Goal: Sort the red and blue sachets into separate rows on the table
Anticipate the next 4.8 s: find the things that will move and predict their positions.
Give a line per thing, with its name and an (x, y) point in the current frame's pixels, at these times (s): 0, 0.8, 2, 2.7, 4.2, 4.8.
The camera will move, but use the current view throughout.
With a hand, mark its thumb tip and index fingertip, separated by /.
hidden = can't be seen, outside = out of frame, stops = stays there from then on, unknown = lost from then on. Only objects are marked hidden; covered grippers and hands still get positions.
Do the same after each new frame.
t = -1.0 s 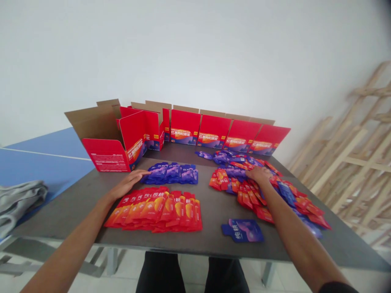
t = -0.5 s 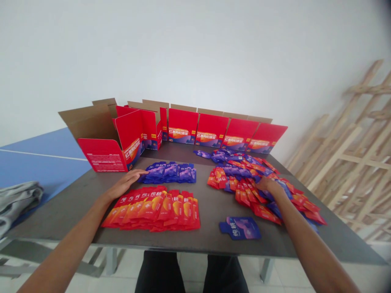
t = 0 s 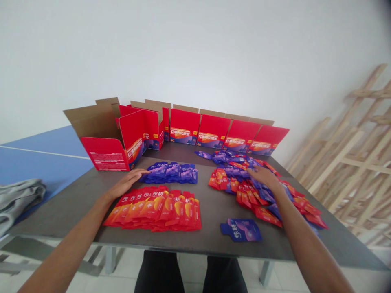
right hand: (246, 169)/(251, 169) (176, 162)/(184, 163) (194, 163)/(194, 162) (172, 177)/(166, 170) (184, 176)/(176, 172) (186, 180)/(178, 172)

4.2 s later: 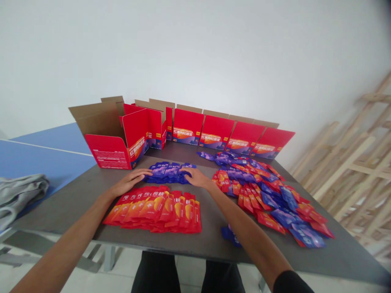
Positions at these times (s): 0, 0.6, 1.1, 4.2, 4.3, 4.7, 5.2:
right hand: (186, 176)/(178, 172) (187, 180)/(179, 172) (201, 170)/(196, 165) unknown

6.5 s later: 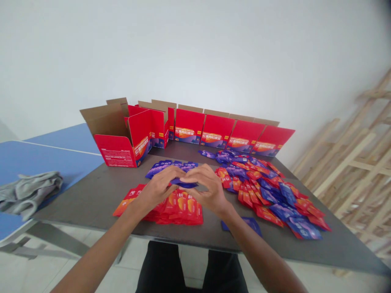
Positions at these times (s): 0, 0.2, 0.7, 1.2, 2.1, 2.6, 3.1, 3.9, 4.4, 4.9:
blue sachet: (185, 182) (186, 182) (186, 185) (178, 190) (173, 169) (183, 168) (184, 170) (185, 170) (184, 168) (182, 169)
left hand: (179, 183)/(185, 180) (183, 185)/(186, 181) (182, 186)/(190, 181) (177, 187)/(184, 185) (165, 172)/(171, 162) (177, 175)/(182, 170) stops
right hand: (180, 188)/(179, 184) (183, 187)/(181, 184) (187, 188)/(185, 187) (184, 194)/(180, 192) (180, 173)/(180, 172) (188, 169)/(187, 167) (189, 174)/(189, 176) (191, 176)/(189, 174) (188, 170)/(186, 168) (182, 172)/(181, 169)

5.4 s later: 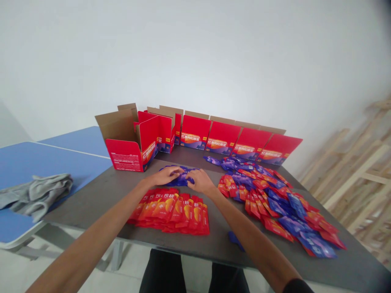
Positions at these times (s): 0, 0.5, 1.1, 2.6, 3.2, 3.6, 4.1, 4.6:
blue sachet: hidden hidden hidden (191, 166) (191, 166) (192, 165) (191, 163) (224, 161)
left hand: (182, 175)/(184, 174) (183, 177)/(184, 177) (182, 177)/(184, 177) (180, 175)/(184, 176) (183, 178)/(186, 177) (185, 179)/(187, 181) (186, 180)/(187, 182) (188, 176)/(190, 177)
right hand: (188, 182)/(186, 179) (189, 182)/(185, 178) (189, 181)/(185, 177) (194, 182)/(190, 179) (190, 181)/(186, 180) (192, 168)/(190, 166) (193, 165)/(193, 164) (225, 163)/(223, 163)

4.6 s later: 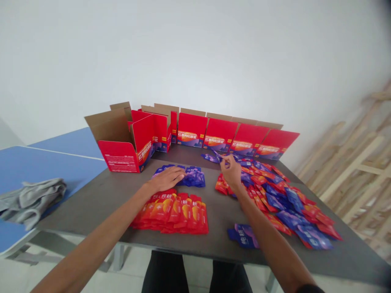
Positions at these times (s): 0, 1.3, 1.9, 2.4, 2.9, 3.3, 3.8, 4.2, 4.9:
small stack of blue sachets: (246, 236) (251, 236) (252, 235) (250, 225) (245, 223) (245, 223) (240, 219) (240, 218) (229, 184)
blue sachet: (221, 160) (260, 219) (260, 219) (261, 213) hidden hidden hidden hidden hidden
pile of red and blue sachets: (273, 194) (273, 194) (267, 190) (267, 185) (262, 178) (265, 178) stops
left hand: (185, 176)/(188, 176) (244, 226)/(246, 229) (246, 221)/(249, 228) (246, 215)/(248, 221) (243, 215)/(244, 218) (242, 214)/(244, 218) (233, 210)/(236, 209) (235, 212)/(236, 205) (241, 245)/(247, 232)
right hand: (223, 161)/(221, 162) (265, 224)/(258, 215) (269, 227)/(290, 209) (243, 210)/(261, 195) (232, 183)/(246, 174) (233, 181)/(249, 173) (242, 224)/(236, 205) (242, 234)/(237, 206) (223, 191)/(224, 173)

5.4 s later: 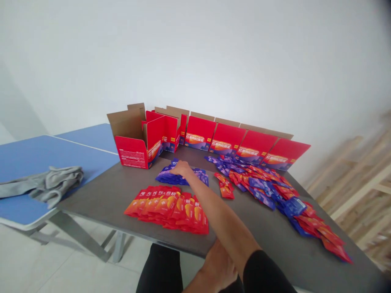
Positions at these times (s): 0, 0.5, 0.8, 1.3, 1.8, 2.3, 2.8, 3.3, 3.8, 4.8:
red sachet: (227, 192) (227, 192) (227, 192) (227, 192) (227, 192) (228, 198) (238, 216) (234, 224) (223, 218) (224, 219)
red sachet: (221, 179) (221, 179) (221, 179) (221, 179) (221, 179) (221, 179) (221, 179) (221, 179) (221, 179) (248, 212)
left hand: (243, 257)/(256, 248) (248, 258)/(254, 243) (244, 257)/(252, 248) (242, 258)/(247, 246) (232, 251)/(242, 245) (232, 249)/(247, 254) (234, 237)/(240, 223) (238, 241)/(240, 230) (232, 235)/(234, 223) (228, 237)/(228, 214)
right hand: (168, 173)/(174, 170) (168, 174)/(177, 170) (169, 171)/(178, 168) (175, 168)/(183, 167) (232, 192)/(232, 188) (231, 210)/(229, 200) (242, 245)/(234, 236) (234, 211)/(228, 208) (220, 188)/(216, 185) (253, 221)/(246, 221)

